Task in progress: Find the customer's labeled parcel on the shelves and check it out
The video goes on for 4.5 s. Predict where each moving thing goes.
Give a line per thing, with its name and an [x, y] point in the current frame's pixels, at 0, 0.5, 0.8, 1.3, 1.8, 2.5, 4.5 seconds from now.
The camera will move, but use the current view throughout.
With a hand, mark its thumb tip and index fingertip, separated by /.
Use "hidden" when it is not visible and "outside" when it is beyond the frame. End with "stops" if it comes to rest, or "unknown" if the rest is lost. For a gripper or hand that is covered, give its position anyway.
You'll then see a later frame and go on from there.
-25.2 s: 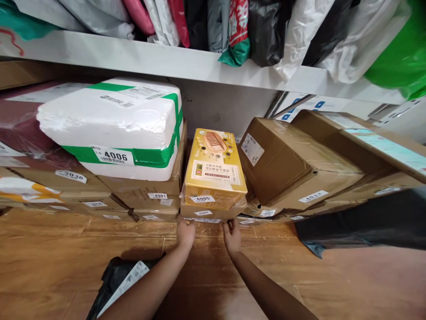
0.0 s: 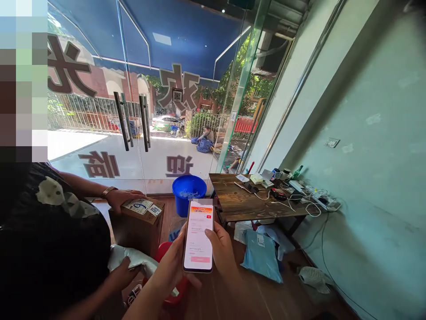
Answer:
right hand: [205, 228]/[200, 223] [214, 226]/[205, 224] [214, 225]/[205, 222] [213, 224]/[205, 222] [212, 222]/[205, 221] [213, 226]/[205, 220] [213, 218]/[207, 215]

